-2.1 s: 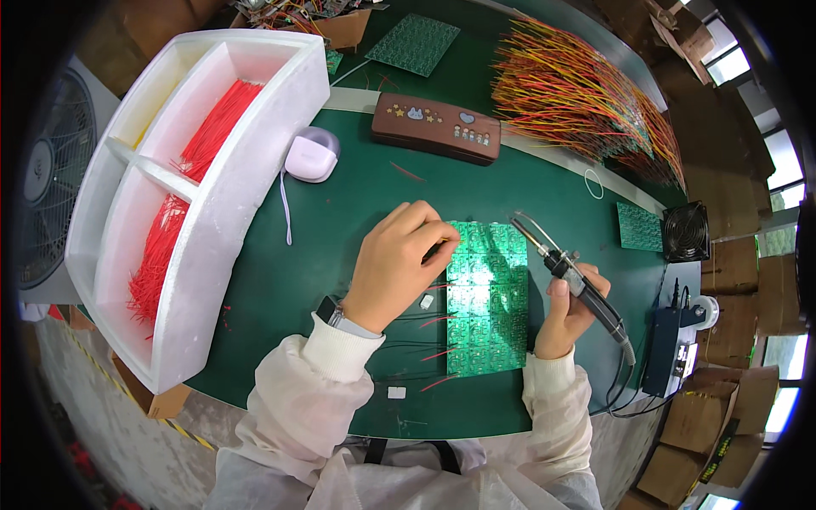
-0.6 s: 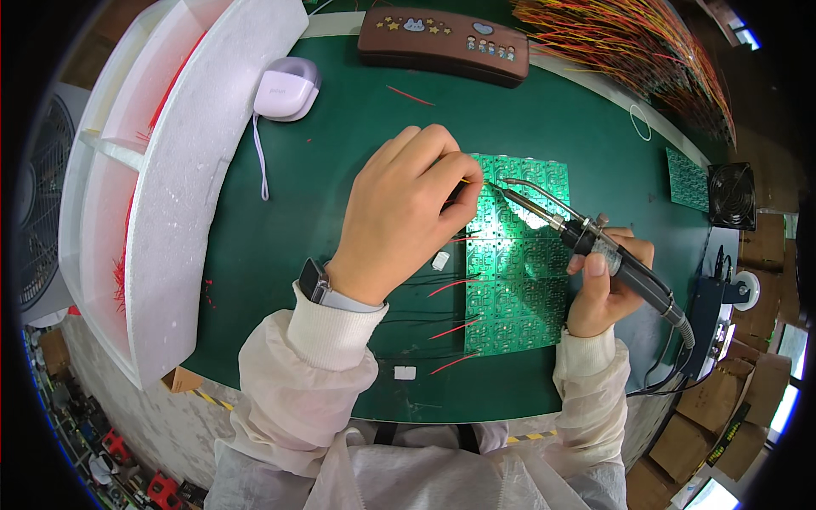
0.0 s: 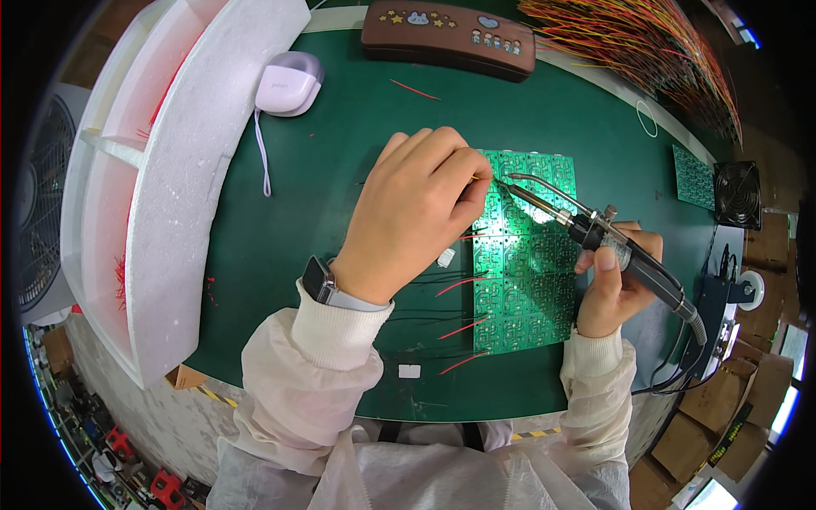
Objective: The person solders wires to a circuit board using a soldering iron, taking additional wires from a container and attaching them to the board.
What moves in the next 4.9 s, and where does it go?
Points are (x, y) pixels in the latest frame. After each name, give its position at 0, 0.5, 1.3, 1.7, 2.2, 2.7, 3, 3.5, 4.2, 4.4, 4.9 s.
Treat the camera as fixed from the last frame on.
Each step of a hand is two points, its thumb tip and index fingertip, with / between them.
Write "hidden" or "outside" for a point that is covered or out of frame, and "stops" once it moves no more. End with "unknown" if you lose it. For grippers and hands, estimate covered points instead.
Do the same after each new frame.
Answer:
soldering iron: (606, 241) (601, 241) (595, 245) (599, 245) (637, 225) (639, 217) (641, 210) (630, 199) (625, 221) (624, 250) (604, 287)
yellow wire: hidden (475, 178) (472, 178) (475, 177) (350, 177) (407, 180) stops
left hand: (467, 184)/(473, 179) (466, 185)/(470, 179) (463, 185)/(470, 178) (465, 184)/(471, 180) (464, 180)/(473, 171) (77, 89)/(84, 73) (167, 60)/(169, 55) (145, 45)/(148, 47) (472, 215)/(471, 209) (470, 223)/(470, 217) (468, 225)/(475, 221)
right hand: (601, 246)/(614, 240) (593, 254)/(609, 242) (584, 258)/(607, 244) (590, 262)/(613, 248) (641, 234)/(643, 229) (631, 214)/(644, 211) (627, 208)/(643, 204) (625, 202)/(636, 195) (615, 228)/(631, 216) (613, 261)/(634, 249) (600, 299)/(622, 284)

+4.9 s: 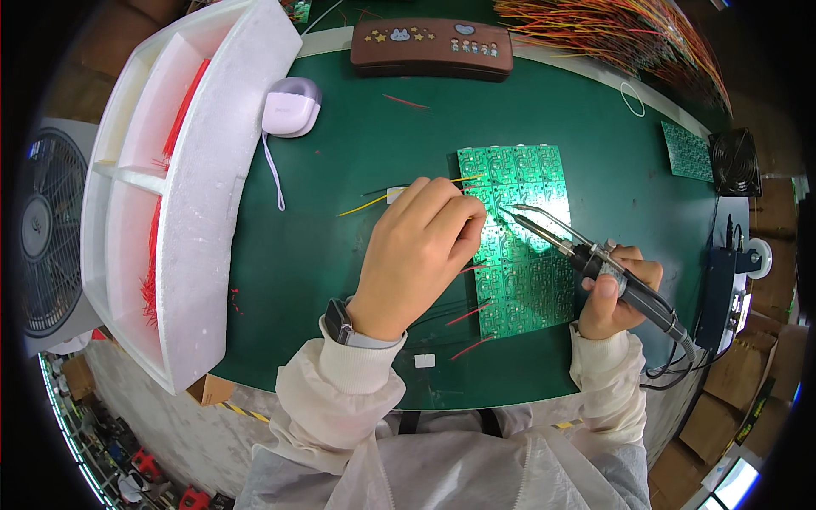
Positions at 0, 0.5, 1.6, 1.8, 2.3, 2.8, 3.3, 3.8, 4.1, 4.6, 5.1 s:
soldering iron: (602, 266) (595, 265) (592, 265) (594, 261) (592, 263) (590, 263) (589, 270) (587, 269) (604, 252) (597, 226) (590, 226)
yellow wire: (403, 191) (403, 191) (403, 191) (403, 191) (403, 191) (403, 191) (403, 191) (403, 191) (403, 191) (451, 178) (478, 170)
yellow wire: hidden hidden (468, 216) (468, 215) (468, 214) (466, 213) (470, 215) (469, 215) (462, 217) (450, 220) hidden
left hand: (466, 220)/(471, 216) (461, 222)/(471, 215) (464, 222)/(472, 214) (465, 220)/(470, 215) (466, 219)/(472, 212) (466, 220)/(470, 211) (464, 220)/(474, 213) (464, 221)/(474, 215) (466, 224)/(474, 213) (453, 181)/(456, 166) (467, 176)/(472, 165)
right hand: (598, 278)/(620, 262) (587, 276)/(610, 262) (586, 276)/(607, 263) (589, 269)/(607, 262) (589, 275)/(604, 261) (584, 278)/(603, 262) (584, 286)/(607, 266) (585, 284)/(610, 263) (605, 266)/(621, 253) (598, 228)/(613, 230) (586, 231)/(605, 230)

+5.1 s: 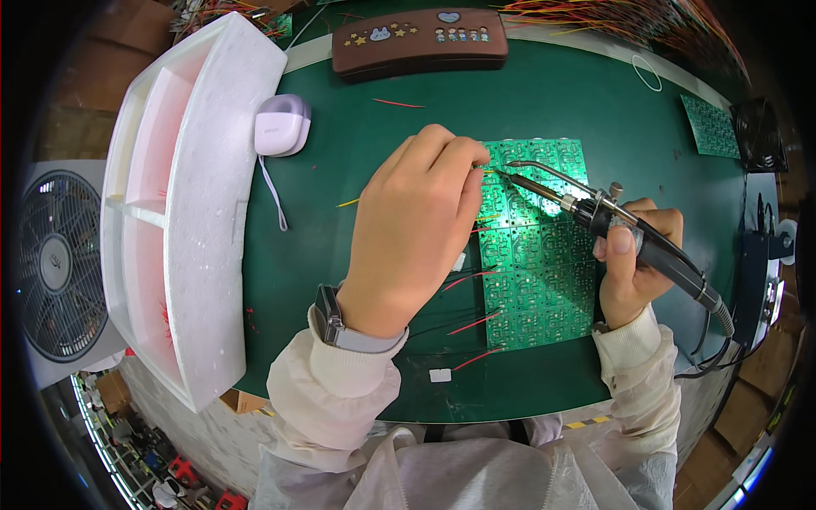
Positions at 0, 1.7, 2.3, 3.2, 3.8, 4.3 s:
soldering iron: (612, 222) (604, 233) (603, 235) (602, 236) (603, 237) (659, 192)
yellow wire: (483, 168) hidden (363, 193) (365, 195) (369, 199) (384, 145)
right hand: (607, 229)/(629, 225) (586, 245)/(622, 231) (586, 246)/(623, 231) (588, 245)/(621, 230) (589, 248)/(623, 231) (664, 198)/(672, 197)

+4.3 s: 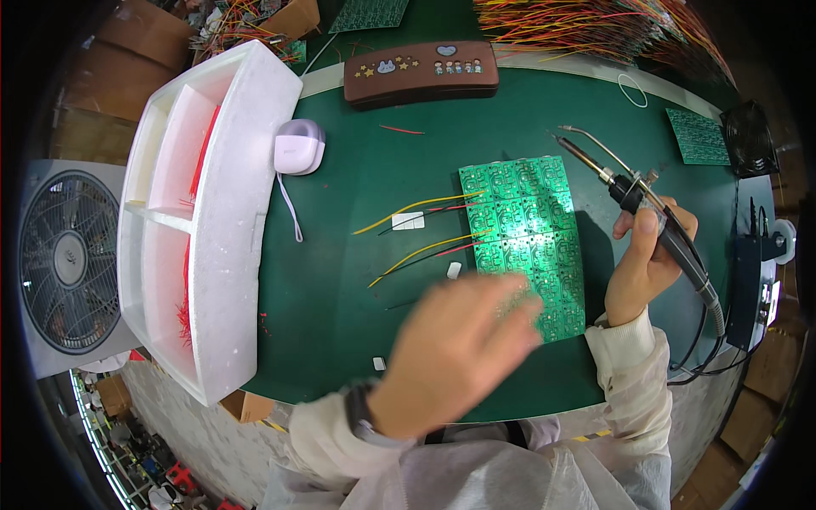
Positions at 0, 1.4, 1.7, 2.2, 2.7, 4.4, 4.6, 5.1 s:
soldering iron: (640, 204) (611, 216) (607, 215) (630, 210) (620, 249) (604, 273) (599, 275) (597, 274)
yellow wire: hidden (178, 129) (165, 138) (472, 171) hidden (463, 234) stops
left hand: (518, 323)/(525, 293) (181, 141)/(181, 139) (151, 118)/(150, 115) (468, 192)/(464, 178) (466, 225)/(460, 221) (470, 236)/(466, 232) stops
right hand: (643, 210)/(653, 208) (604, 231)/(623, 212) (608, 226)/(620, 212) (623, 218)/(637, 203) (608, 270)/(639, 247) (609, 279)/(624, 274) stops

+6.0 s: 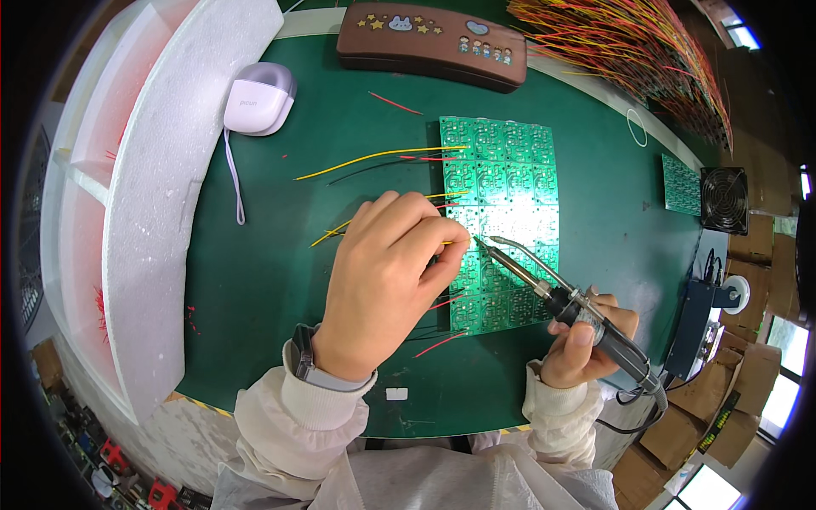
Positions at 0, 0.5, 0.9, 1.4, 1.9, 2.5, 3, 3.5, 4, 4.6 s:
soldering iron: (578, 312) (574, 316) (574, 318) (572, 327) (572, 325) (572, 324) (571, 323) (592, 314) (619, 280) (578, 251)
green circuit board panel: (502, 224) (502, 224) (502, 224) (502, 224) (502, 224) (502, 224) (502, 224) (504, 224) (500, 208) (500, 208)
yellow wire: (447, 242) (447, 241) (447, 240) (449, 240) (450, 241) (451, 241) (394, 236) (338, 231) (350, 238) (350, 238)
right hand: (579, 328)/(593, 310) (568, 331)/(590, 312) (558, 337)/(590, 316) (551, 350)/(591, 326) (557, 346)/(593, 322) (558, 348)/(595, 321) (556, 347)/(593, 322) (590, 335)/(611, 313) (613, 289)/(633, 281) (568, 261)/(588, 245)

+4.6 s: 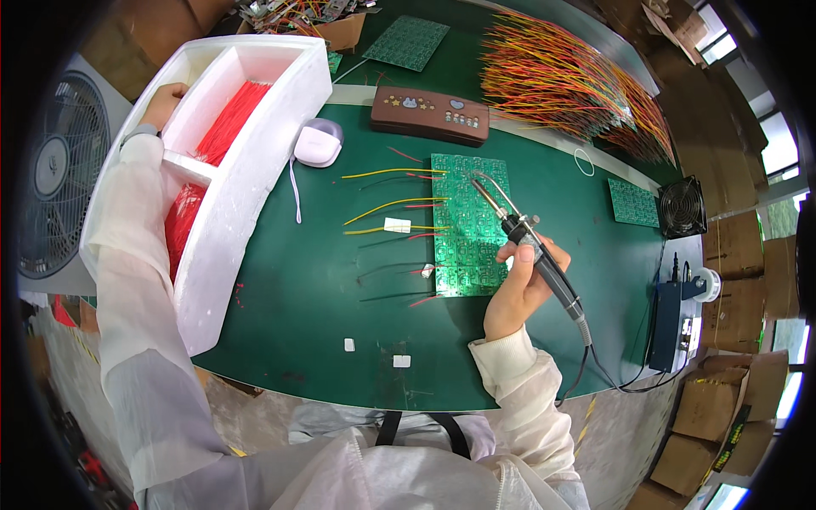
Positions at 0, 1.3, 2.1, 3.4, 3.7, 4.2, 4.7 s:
soldering iron: (527, 240) (550, 244) (548, 246) (535, 308) stops
yellow wire: hidden (417, 223) (383, 219) (355, 266) stops
left hand: (193, 101)/(194, 98) (434, 216)/(438, 206) (410, 194)/(414, 193) (431, 263)/(437, 254) stops
right hand: (519, 245)/(534, 237) (546, 251)/(559, 245) (553, 253)/(557, 247) (539, 310)/(552, 310) (537, 308)/(550, 308) stops

